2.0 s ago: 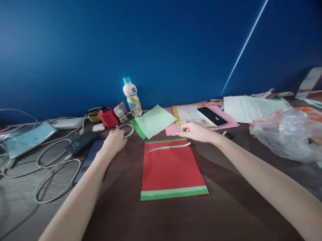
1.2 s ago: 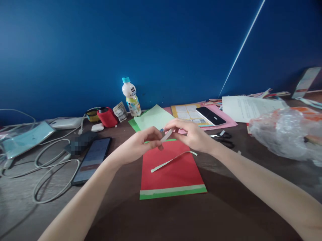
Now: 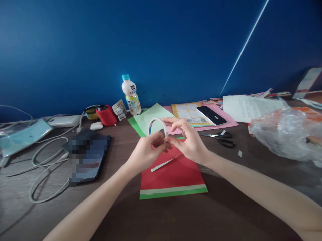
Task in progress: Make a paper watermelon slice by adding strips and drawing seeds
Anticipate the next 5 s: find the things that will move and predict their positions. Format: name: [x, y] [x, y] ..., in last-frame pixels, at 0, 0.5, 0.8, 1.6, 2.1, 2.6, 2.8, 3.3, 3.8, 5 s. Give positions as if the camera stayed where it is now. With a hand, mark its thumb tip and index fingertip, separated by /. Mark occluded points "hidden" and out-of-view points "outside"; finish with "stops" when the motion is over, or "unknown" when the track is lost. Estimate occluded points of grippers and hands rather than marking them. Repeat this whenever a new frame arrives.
white tape roll: [157, 130] [159, 135] [160, 134] [147, 131] [141, 140] [133, 144] stops
light green paper strip: [172, 159] [172, 159] [172, 159] [172, 159] [162, 162] [167, 147] [164, 148] stops
left hand: [167, 145]/[167, 147] [168, 143]/[167, 147] [163, 138]/[166, 145] [147, 135]/[148, 143] [148, 144]/[147, 144] [163, 153]/[164, 156] [164, 152]/[166, 153] [164, 154]/[170, 151] [165, 155]/[172, 149] [165, 154]/[173, 150]
right hand: [167, 139]/[172, 134] [170, 134]/[166, 135] [171, 133]/[168, 135] [166, 144]/[166, 144] [169, 157]/[164, 157] [169, 139]/[170, 139] [165, 141]/[168, 144] [164, 147]/[168, 151] [164, 148]/[168, 152] [166, 149]/[170, 151]

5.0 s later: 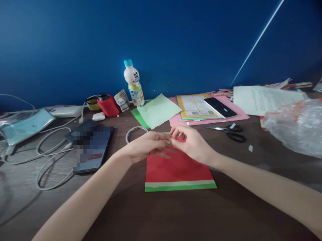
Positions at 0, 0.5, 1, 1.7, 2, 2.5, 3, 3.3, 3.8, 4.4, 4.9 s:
left hand: [171, 146]/[179, 142] [172, 145]/[177, 142] [173, 145]/[177, 143] [174, 143]/[177, 144] [174, 143]/[177, 143] [175, 143]/[178, 143] [174, 143]/[178, 144] [173, 143]/[177, 144] [171, 142]/[170, 145] [168, 145]/[168, 147] [167, 146]/[166, 150]

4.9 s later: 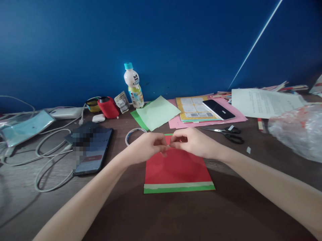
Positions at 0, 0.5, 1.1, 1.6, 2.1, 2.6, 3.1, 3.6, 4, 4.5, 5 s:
white tape roll: [136, 137] [136, 137] [140, 132] [170, 132] [171, 133] [163, 131] [162, 131] [167, 132] [166, 132] [166, 133] [145, 129]
left hand: [166, 148]/[165, 152] [152, 154]/[143, 157] [143, 139]/[141, 141] [169, 143]/[173, 134] [171, 145]/[173, 147] [172, 144]/[171, 142] [171, 144]/[171, 141] [167, 136]/[167, 144] [163, 135]/[169, 141] [163, 136]/[168, 133] [146, 131]/[147, 137]
right hand: [172, 145]/[174, 148] [184, 144]/[186, 146] [179, 131]/[177, 134] [177, 129]/[167, 126] [176, 134]/[166, 124] [173, 138]/[168, 133] [173, 138]/[169, 128] [175, 131]/[173, 134] [175, 131]/[175, 134] [175, 134]/[177, 137] [174, 141]/[172, 137]

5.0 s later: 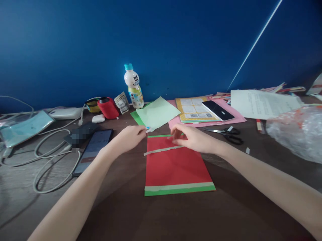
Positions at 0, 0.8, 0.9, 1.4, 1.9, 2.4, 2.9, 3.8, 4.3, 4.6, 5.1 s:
white tape roll: [145, 130] [139, 135] stops
left hand: [146, 131]/[147, 137] [162, 150]/[166, 150] [164, 149]/[167, 150] [172, 144]/[176, 144] [171, 145]/[177, 144] [170, 146]/[177, 145] [172, 145]/[179, 141] [173, 144]/[176, 143] [174, 144]/[177, 141] [173, 143]/[176, 138] [170, 147]/[175, 144]
right hand: [174, 142]/[173, 138] [178, 135]/[176, 133] [178, 130]/[178, 130] [173, 138]/[176, 140] [173, 137]/[177, 140] [173, 138]/[177, 141] [173, 137]/[177, 140] [175, 136]/[177, 138] [177, 133]/[177, 137] [177, 133]/[177, 137] [175, 139]/[177, 143]

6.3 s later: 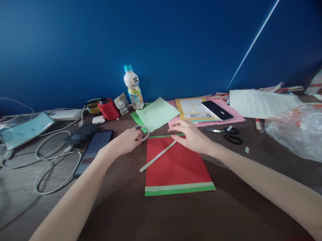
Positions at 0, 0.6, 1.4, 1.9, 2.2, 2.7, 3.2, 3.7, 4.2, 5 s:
white tape roll: [141, 134] [162, 128] [162, 127] [162, 126] [163, 126] [168, 129] [167, 129] [142, 123] [144, 135] [130, 139]
left hand: [144, 139]/[141, 142] [167, 138]/[168, 132] [170, 137]/[167, 133] [172, 137]/[167, 133] [173, 137]/[168, 133] [171, 136]/[174, 132] [166, 137]/[177, 136] [144, 131]/[149, 126] [154, 136]/[150, 135] [171, 132]/[172, 138]
right hand: [174, 136]/[169, 133] [176, 135]/[167, 127] [179, 136]/[168, 130] [179, 136]/[169, 130] [180, 134]/[176, 126] [175, 135]/[172, 133] [177, 133]/[176, 137] [178, 129]/[177, 122] [176, 138]/[174, 131] [172, 137]/[177, 122]

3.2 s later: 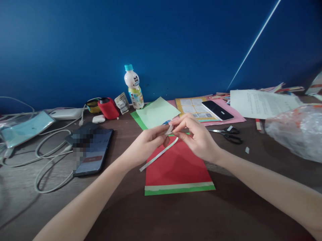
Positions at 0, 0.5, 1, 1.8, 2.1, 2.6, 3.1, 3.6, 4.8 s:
white tape roll: [168, 128] [142, 122] [144, 134] [130, 138] stops
light green paper strip: [160, 154] [160, 154] [160, 155] [163, 151] [156, 146] [136, 118] [167, 134] [169, 135] [170, 138]
left hand: [166, 137]/[177, 135] [144, 130]/[149, 125] [154, 136]/[151, 135] [171, 132]/[172, 138] [161, 122]/[164, 124] [126, 105]/[131, 103] [164, 129]/[168, 128] [167, 137]/[169, 141] [174, 141]/[183, 136]
right hand: [177, 133]/[177, 136] [178, 128]/[177, 121] [176, 137]/[175, 131] [173, 136]/[178, 122] [172, 138]/[179, 123] [169, 140]/[171, 134] [173, 131]/[174, 117] [180, 128]/[173, 121] [175, 134]/[178, 137]

